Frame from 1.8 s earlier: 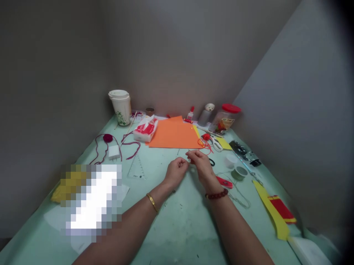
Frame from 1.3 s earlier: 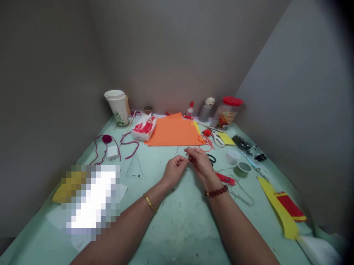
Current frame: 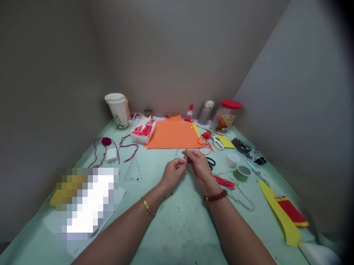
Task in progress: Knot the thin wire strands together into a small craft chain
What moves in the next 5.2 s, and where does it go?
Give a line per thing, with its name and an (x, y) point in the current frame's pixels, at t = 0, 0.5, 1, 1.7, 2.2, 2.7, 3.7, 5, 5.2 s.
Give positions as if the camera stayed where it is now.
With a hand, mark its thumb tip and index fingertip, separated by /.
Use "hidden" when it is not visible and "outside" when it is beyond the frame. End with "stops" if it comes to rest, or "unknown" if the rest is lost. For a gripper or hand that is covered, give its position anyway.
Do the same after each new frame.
right hand: (186, 151)/(184, 153) (186, 150)/(184, 154) (184, 152)/(184, 156) (184, 152)/(183, 155) (185, 152)/(185, 156) (187, 149)/(183, 154) (185, 154)/(185, 159) (109, 221)/(105, 213) (90, 239)/(90, 224)

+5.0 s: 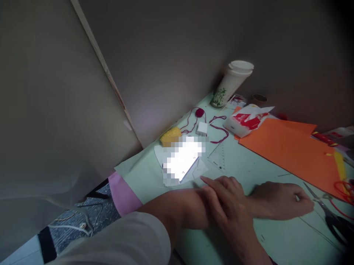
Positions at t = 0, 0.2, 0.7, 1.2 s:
right hand: (208, 189)/(201, 178) (189, 188)/(185, 175) (174, 188)/(173, 174) (170, 186)/(171, 170)

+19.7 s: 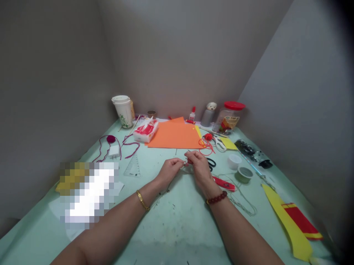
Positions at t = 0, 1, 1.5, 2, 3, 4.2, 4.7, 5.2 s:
left hand: (185, 163)/(188, 167) (186, 164)/(188, 167) (184, 162)/(184, 162) (187, 162)/(184, 165) (184, 161)/(182, 164) (183, 159)/(181, 164) (184, 159)/(179, 164) (174, 152)/(178, 155)
right hand: (187, 153)/(187, 157) (188, 152)/(187, 156) (190, 150)/(189, 154) (189, 150)/(188, 156) (184, 155)/(187, 159) (184, 155)/(184, 160) (183, 156)/(183, 160) (181, 157)/(183, 162)

